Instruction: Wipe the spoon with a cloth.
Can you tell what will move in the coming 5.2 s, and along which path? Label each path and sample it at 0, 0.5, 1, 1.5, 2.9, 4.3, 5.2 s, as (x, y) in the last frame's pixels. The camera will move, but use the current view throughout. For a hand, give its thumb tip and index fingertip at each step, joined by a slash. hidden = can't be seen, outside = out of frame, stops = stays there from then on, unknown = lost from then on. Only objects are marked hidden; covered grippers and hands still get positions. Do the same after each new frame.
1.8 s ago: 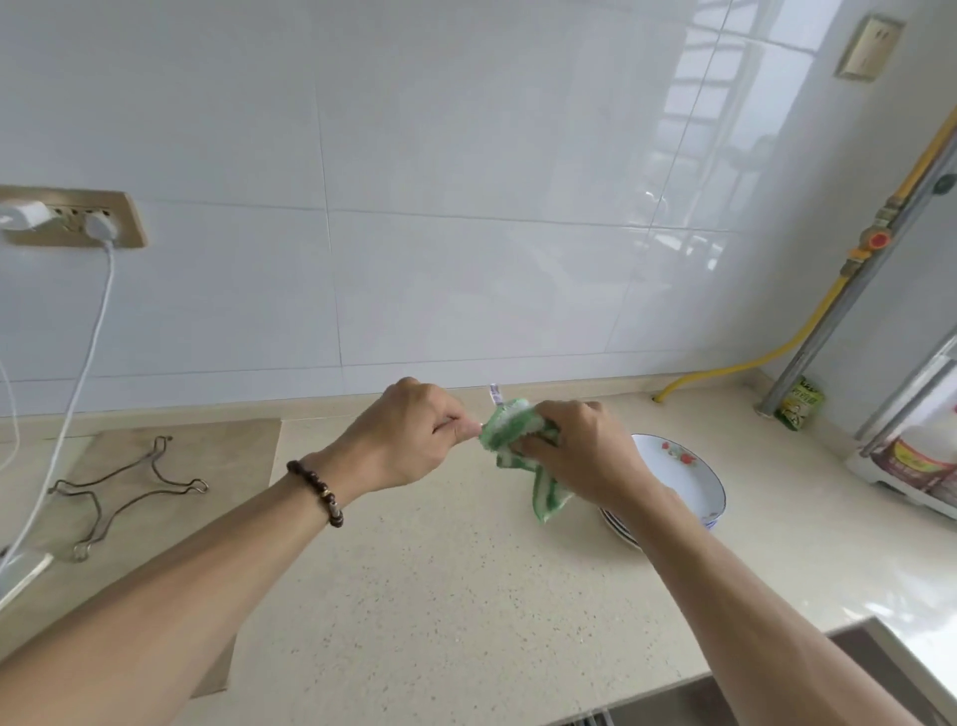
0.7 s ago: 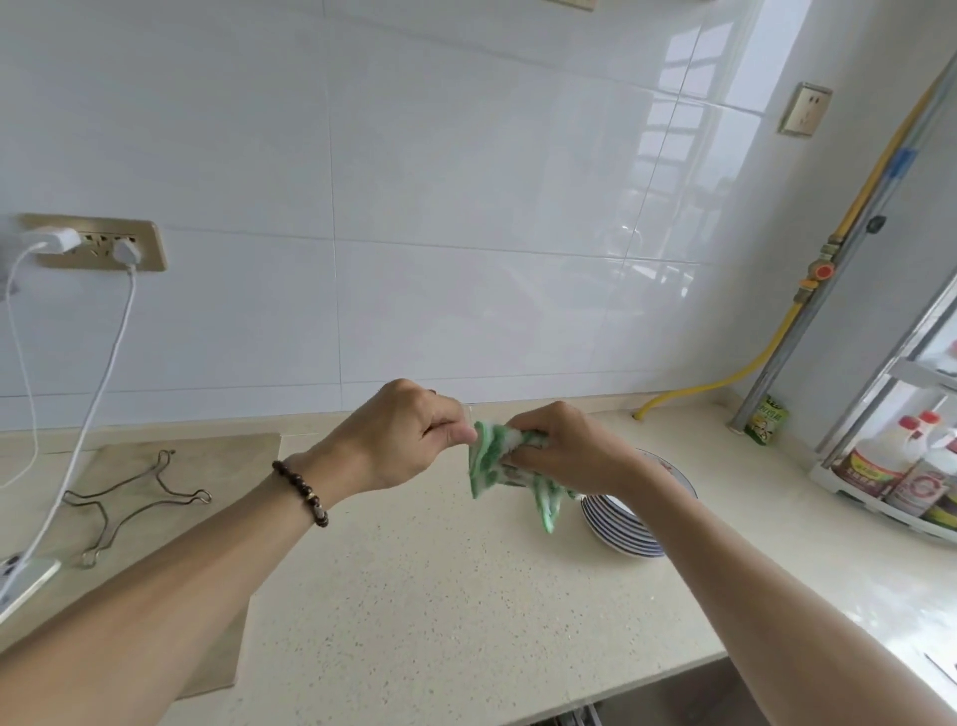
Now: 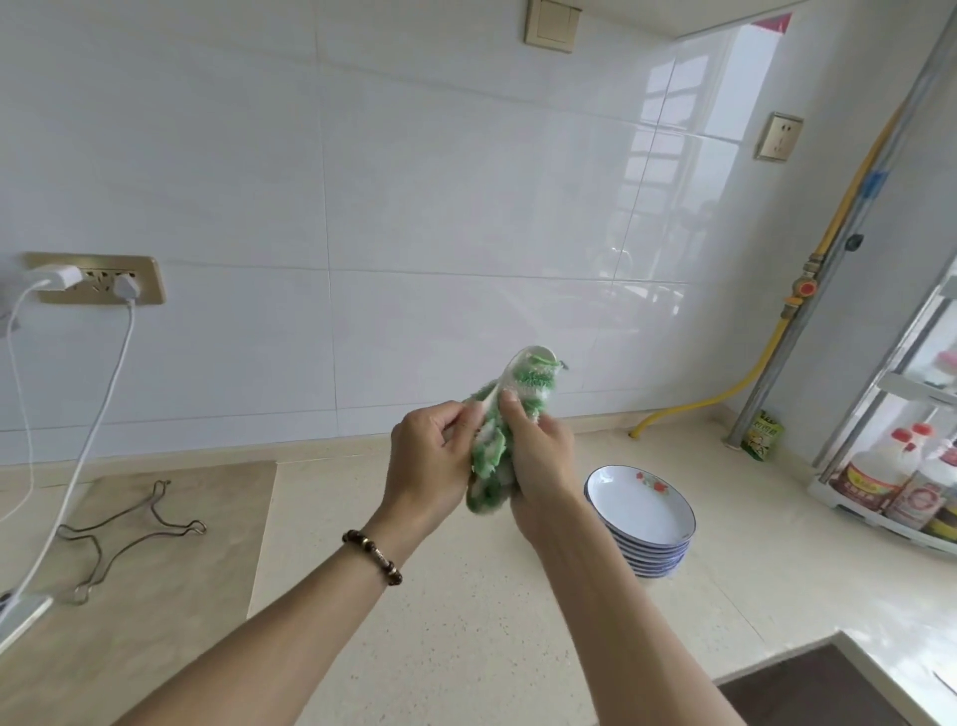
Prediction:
white ceramic spoon: (516, 374) (481, 410) (507, 405) (507, 395) (486, 411) (547, 396) hidden
green and white striped cloth: (501, 434) (495, 481) (516, 488) (525, 490) (511, 528) (529, 449) (645, 613)
left hand: (477, 402)/(467, 454) (477, 417)/(481, 424) (502, 388)/(480, 412) (506, 384)/(482, 407) (474, 376)/(447, 406) (504, 438)/(479, 493) (584, 531)/(531, 541)
right hand: (497, 394)/(481, 421) (490, 462)/(514, 497) (496, 452)/(507, 473) (502, 445)/(530, 477) (493, 492)/(509, 514) (533, 420)/(534, 408) (571, 557)/(594, 543)

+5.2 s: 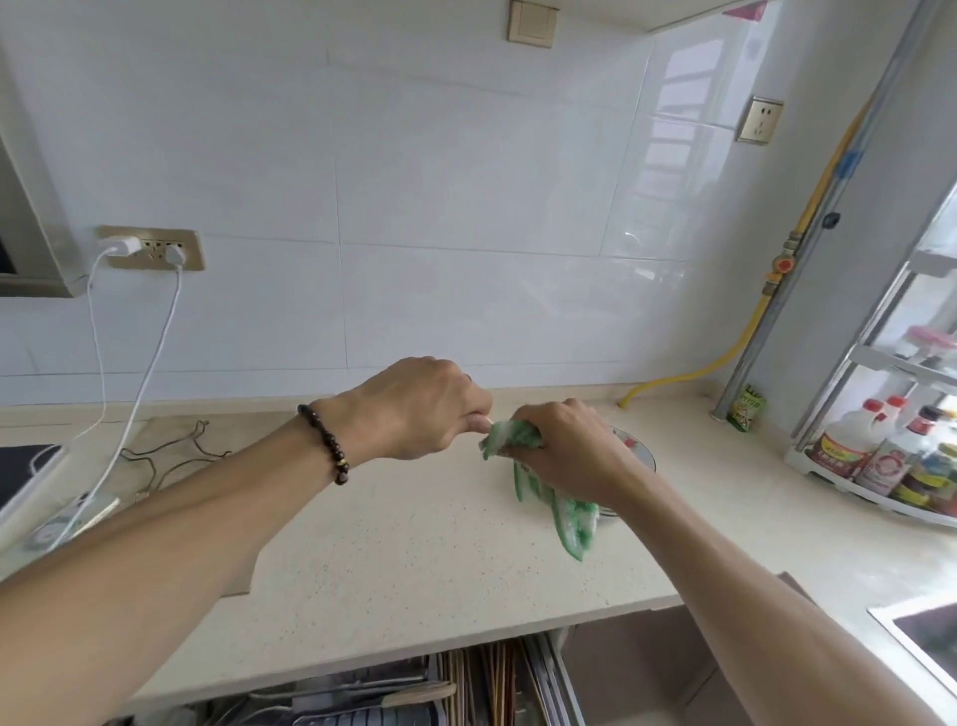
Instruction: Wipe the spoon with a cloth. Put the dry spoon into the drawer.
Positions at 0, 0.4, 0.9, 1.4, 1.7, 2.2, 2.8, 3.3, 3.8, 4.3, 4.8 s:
white ceramic spoon: hidden hidden hidden (222, 646) (181, 703) outside outside outside outside hidden hidden
green and white striped cloth: (541, 482) (499, 543) (430, 597) (273, 690) outside outside outside outside outside outside outside
wide drawer with dish rack: (374, 696) (374, 696) (374, 696) (374, 696) (374, 696) (374, 696) (374, 696) (374, 696) outside outside (333, 701)
left hand: (494, 417)/(456, 423) (493, 511)/(458, 524) (407, 564)/(372, 574) (205, 646)/(174, 654) (155, 695)/outside outside outside outside outside outside outside
right hand: (488, 439)/(511, 435) (511, 529)/(503, 529) (432, 578)/(413, 589) (243, 654)/(262, 642) (261, 689)/(252, 693) outside outside outside outside outside outside

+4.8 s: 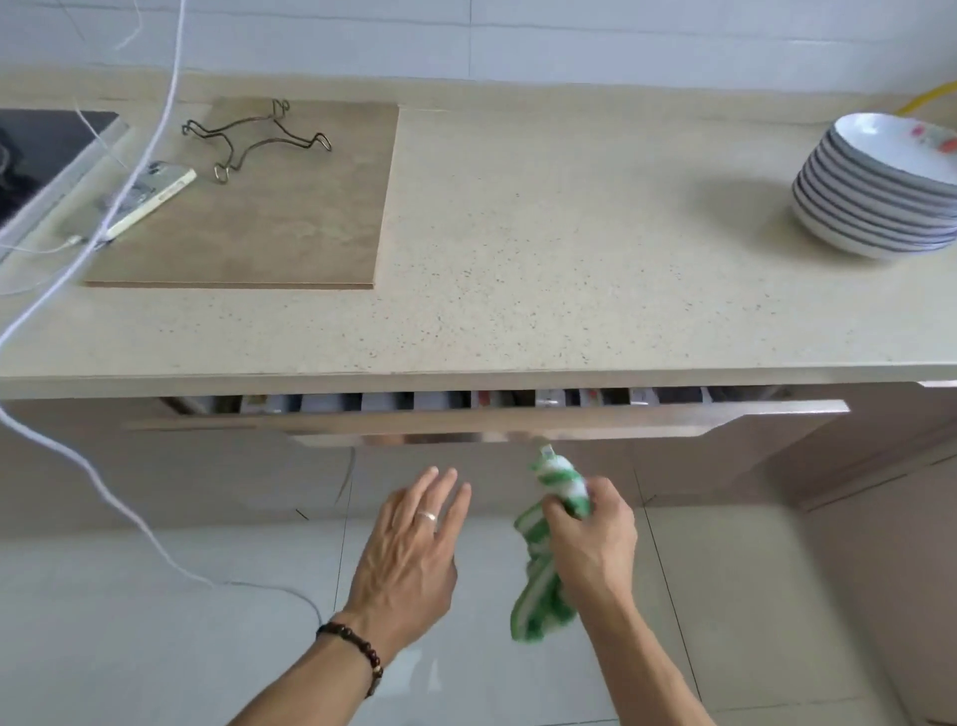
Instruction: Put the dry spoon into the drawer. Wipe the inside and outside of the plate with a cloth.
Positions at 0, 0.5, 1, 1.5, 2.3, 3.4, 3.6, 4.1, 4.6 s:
green and white striped cloth: (544, 546) (535, 547) (523, 505) (532, 578) (726, 703) outside outside outside hidden
wide drawer with blue tray and teapot: hidden (487, 484) (488, 479) (486, 509) (448, 546) stops
left hand: (434, 574)/(451, 498) (446, 474)/(448, 488) (442, 459)/(456, 476) (482, 537)/(479, 541) outside/(740, 636) outside outside outside outside
right hand: (556, 504)/(564, 508) (535, 480)/(547, 500) (541, 459)/(511, 481) (532, 534)/(533, 544) (748, 645)/(746, 644) outside outside outside outside

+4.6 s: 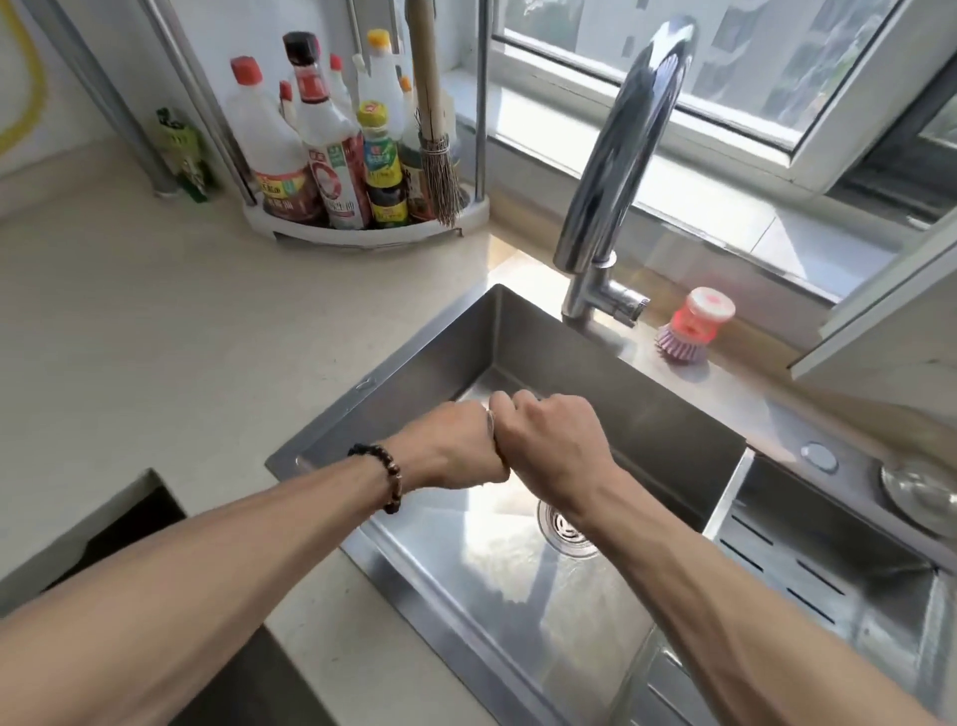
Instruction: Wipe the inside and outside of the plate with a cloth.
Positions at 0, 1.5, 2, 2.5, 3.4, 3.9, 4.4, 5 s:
green and white striped cloth: hidden (473, 367) (401, 327) (232, 265) outside outside outside outside
left hand: (489, 462)/(487, 468) (467, 372)/(469, 376) (358, 310)/(363, 311) (163, 231)/(177, 272) outside outside outside outside
right hand: (537, 452)/(522, 436) (477, 411)/(479, 386) (429, 366)/(444, 306) (288, 244)/(280, 249) outside outside outside outside

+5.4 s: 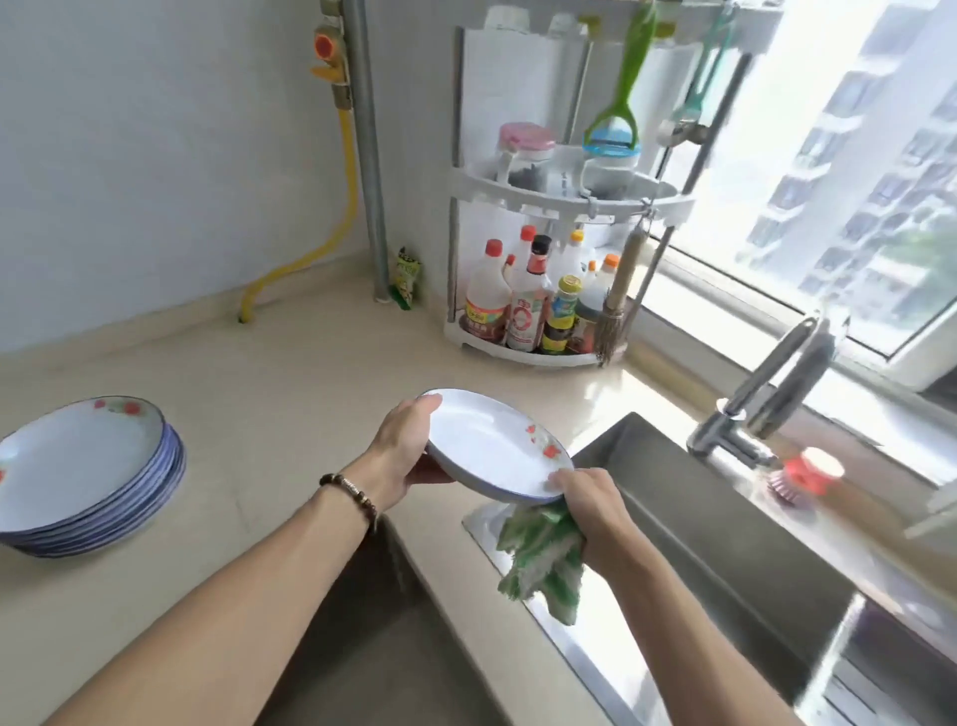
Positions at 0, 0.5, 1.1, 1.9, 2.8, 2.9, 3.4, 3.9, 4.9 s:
green and white striped cloth: (543, 555) (658, 645) (627, 466) (645, 447) (661, 524) (652, 511) (647, 519) (690, 540) (661, 501)
white blue-rimmed plate with red flowers: (495, 445) (637, 516) (615, 529) (656, 520) (632, 458) (640, 449) (651, 458) (649, 465) (644, 431)
left hand: (439, 400)/(452, 411) (621, 458)/(602, 450) (604, 444)/(615, 438) (639, 420)/(659, 434) (611, 373)/(622, 377) (607, 372)/(611, 370) (615, 380)/(627, 380) (606, 376)/(625, 391) (597, 395)/(574, 355)
right hand: (554, 498)/(539, 504) (665, 591)/(646, 582) (616, 492)/(609, 463) (640, 470)/(644, 426) (657, 584)/(641, 491) (665, 562)/(639, 473) (670, 573)/(645, 480) (695, 563)/(657, 486) (655, 542)/(655, 519)

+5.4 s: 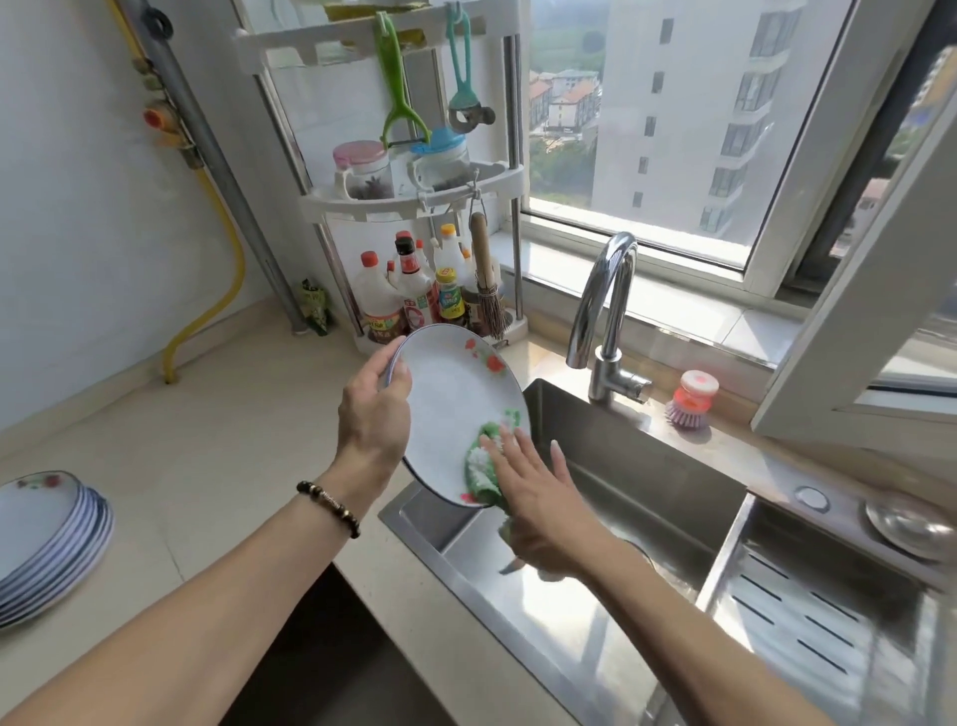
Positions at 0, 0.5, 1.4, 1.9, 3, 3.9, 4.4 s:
green and white striped cloth: (487, 461) (443, 479) (454, 480) (460, 437) (521, 402) (513, 439) (527, 442)
white blue-rimmed plate with red flowers: (458, 413) (467, 415) (470, 411) (484, 414) (489, 447) (456, 447) (465, 441)
left hand: (399, 365)/(409, 337) (406, 368)/(422, 350) (405, 390)/(415, 371) (425, 376)/(443, 355) (426, 388)/(454, 385) (396, 381)/(428, 380) (401, 383)/(425, 385)
right hand: (508, 503)/(480, 423) (467, 531)/(431, 440) (453, 503)/(452, 479) (454, 460)/(450, 405) (494, 434)/(487, 392) (487, 503)/(478, 437) (507, 489)/(494, 435)

